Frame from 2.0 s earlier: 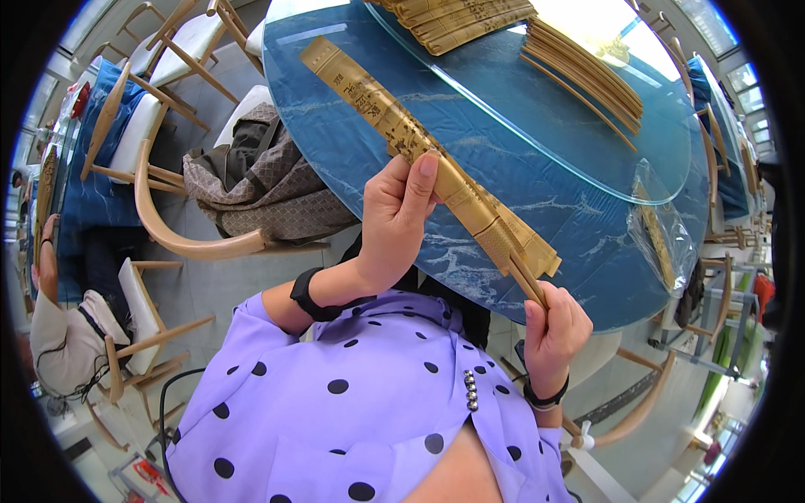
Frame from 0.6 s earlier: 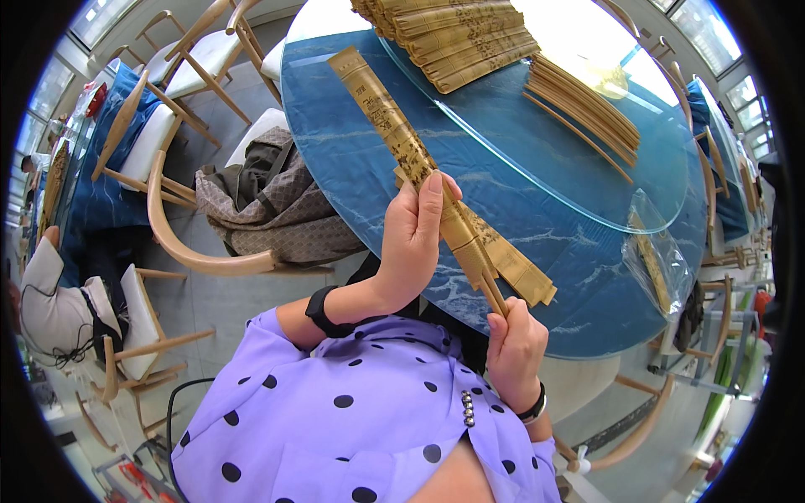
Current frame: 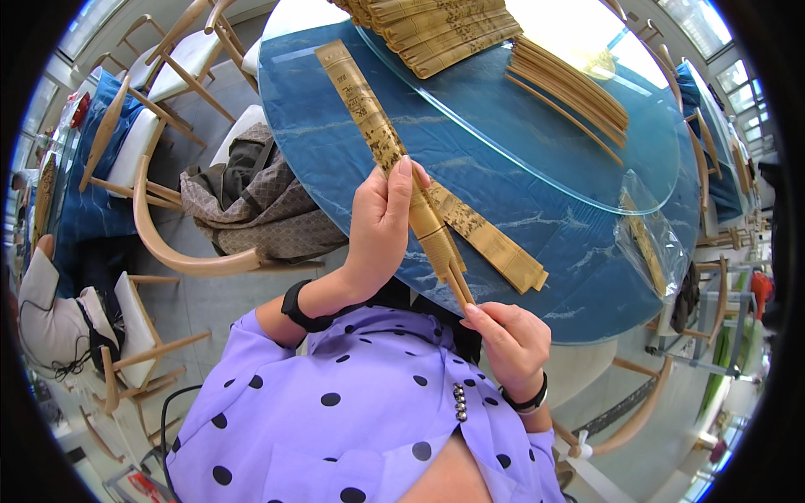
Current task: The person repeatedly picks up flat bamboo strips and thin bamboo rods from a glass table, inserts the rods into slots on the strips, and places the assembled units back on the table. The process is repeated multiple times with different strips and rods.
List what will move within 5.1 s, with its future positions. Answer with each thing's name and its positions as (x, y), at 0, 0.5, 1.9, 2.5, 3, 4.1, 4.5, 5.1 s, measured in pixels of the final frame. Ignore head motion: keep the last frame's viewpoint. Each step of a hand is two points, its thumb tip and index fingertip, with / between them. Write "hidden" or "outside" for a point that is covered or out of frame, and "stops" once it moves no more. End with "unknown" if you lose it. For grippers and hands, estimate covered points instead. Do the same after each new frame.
gold printed paper sleeve: (392, 151) (411, 170) (430, 174) (436, 178) (463, 183) outside outside hidden
left hand: (403, 162)/(426, 188) (422, 184)/(442, 213) (436, 187)/(448, 214) (441, 197)/(445, 226) (464, 205)/(463, 236) outside outside (454, 257)/(481, 224)
right hand: (470, 326)/(470, 303) (475, 326)/(472, 305) (464, 307)/(466, 291) (449, 305)/(445, 284) (448, 312)/(448, 283) (589, 155)/(592, 140) (573, 136)/(578, 121) (566, 124)/(574, 118)

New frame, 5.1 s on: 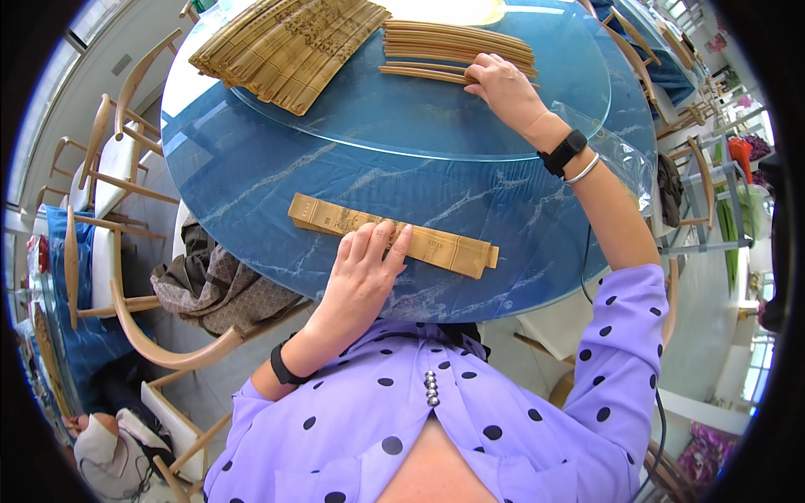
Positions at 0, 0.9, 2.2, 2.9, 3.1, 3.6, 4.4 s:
gold printed paper sleeve: (390, 234) (390, 234) (372, 240) (373, 233) (373, 226) (352, 225) (372, 202)
pair of bamboo chopsticks: (455, 77) (483, 101) (472, 235) (470, 230) (471, 230) (523, 270) (503, 272)
left hand: (398, 268)/(409, 229) (440, 253)/(449, 225) (448, 296)/(453, 250) (450, 283)/(443, 253) (451, 279)/(444, 249) (430, 267)/(422, 233) (423, 253)/(362, 205)
right hand: (468, 86)/(474, 75) (492, 107)/(494, 98) (459, 278)/(448, 267) (456, 269)/(451, 261) (456, 268)/(451, 260) (529, 277)/(544, 257) (502, 280)/(518, 260)

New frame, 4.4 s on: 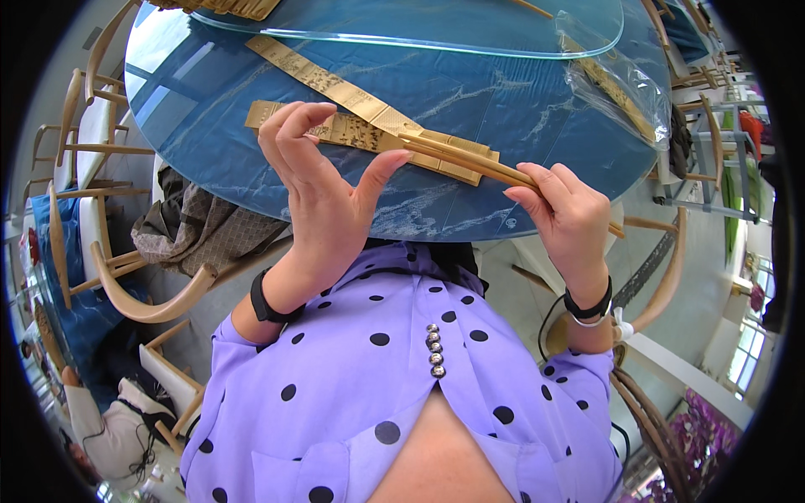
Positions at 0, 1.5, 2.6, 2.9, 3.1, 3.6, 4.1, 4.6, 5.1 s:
gold printed paper sleeve: (337, 89) (336, 84) (218, 140) (226, 131) (241, 112) (263, 101) (333, 120) (342, 139) (337, 154)
pair of bamboo chopsticks: (509, 175) (440, 89) (457, 184) (447, 190) (449, 190) (457, 191) (441, 148) (472, 144) (452, 156)
left hand: (406, 151)/(325, 93) (386, 179)/(392, 179) (251, 142)/(298, 109) (259, 138)/(309, 105) (263, 126)/(329, 109) (277, 104)/(341, 112) (358, 131)/(403, 129) (422, 222)/(434, 146) (434, 221)/(425, 173)
right hand: (506, 192)/(525, 169) (420, 116)/(431, 119) (452, 199)/(475, 189) (446, 208)/(465, 202) (442, 209)/(468, 203) (440, 205)/(468, 182) (411, 174)/(403, 154) (443, 198)/(435, 184) (433, 207)/(431, 198)

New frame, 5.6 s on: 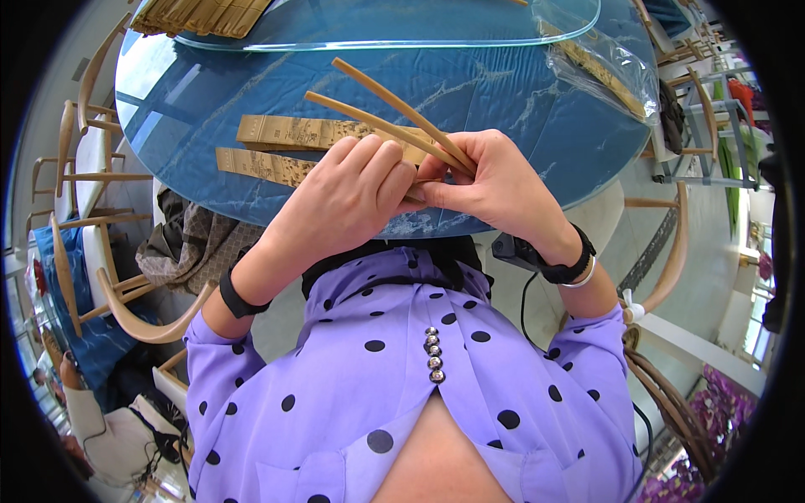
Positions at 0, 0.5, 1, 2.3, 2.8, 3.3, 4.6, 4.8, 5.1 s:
gold printed paper sleeve: (308, 174) (290, 157) (296, 144) (290, 124) (287, 127) (247, 118) (199, 112) (205, 103) (217, 110)
pair of bamboo chopsticks: (434, 145) (509, 174) (501, 184) (470, 177) (425, 189) (408, 185) (394, 152) (383, 151) (390, 152)
left hand: (412, 208)/(400, 174) (398, 181)/(369, 151) (402, 183)/(376, 152) (377, 130)/(369, 124) (322, 146)/(360, 151) (280, 133)/(326, 132) (277, 123)/(319, 123) (292, 126)/(334, 126) (271, 124)/(322, 118)
right hand: (422, 192)/(424, 185) (523, 187)/(525, 171) (509, 192)/(507, 177) (445, 183)/(456, 157) (407, 198)/(420, 166) (407, 201)/(415, 172) (497, 200)/(481, 183) (485, 208)/(469, 195) (483, 203)/(465, 192)

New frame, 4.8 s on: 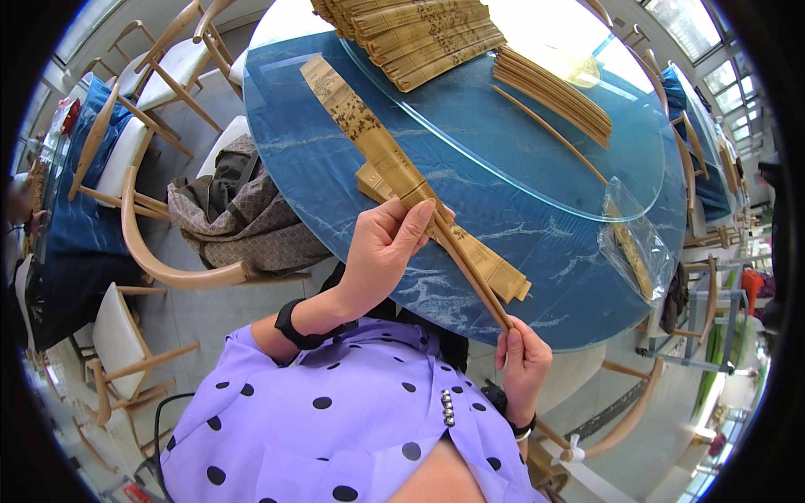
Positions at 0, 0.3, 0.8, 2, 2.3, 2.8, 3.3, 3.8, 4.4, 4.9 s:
gold printed paper sleeve: (371, 136) (377, 150) (377, 146) (374, 154) (377, 149) (379, 160) (391, 172) (401, 173) (409, 188) (406, 187)
pair of bamboo chopsticks: (458, 251) (463, 256) (470, 264) (474, 277) (476, 277) (475, 284) (474, 287) (488, 305) (494, 312) (496, 313)
left hand: (431, 207)/(452, 222) (417, 195)/(447, 211) (428, 209)/(438, 226) (406, 201)/(423, 229) (415, 200)/(424, 232) (403, 184)/(418, 208) (406, 190)/(421, 205) (430, 209)/(441, 219) (429, 209)/(446, 222) (415, 195)/(435, 216)

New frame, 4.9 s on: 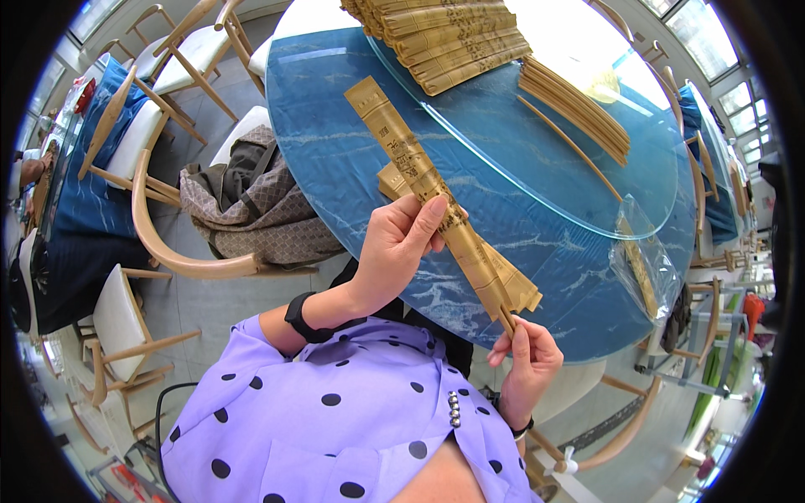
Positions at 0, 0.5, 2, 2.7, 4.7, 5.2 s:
gold printed paper sleeve: (430, 191) (425, 199) (442, 206) (457, 202) hidden hidden
pair of bamboo chopsticks: (507, 322) (511, 320) (455, 324) hidden hidden hidden
single bamboo chopstick: hidden hidden hidden hidden (564, 127) (568, 143)
left hand: (439, 201)/(457, 222) (422, 194)/(438, 216) (453, 199)/(456, 233) (465, 226)/(461, 258) (443, 273)/(456, 253) (479, 294)/(508, 265)
right hand: (520, 328)/(511, 317) (523, 325)/(515, 315) (451, 341)/(460, 326) (438, 339)/(440, 315) (564, 140)/(573, 134) (569, 149)/(574, 140)

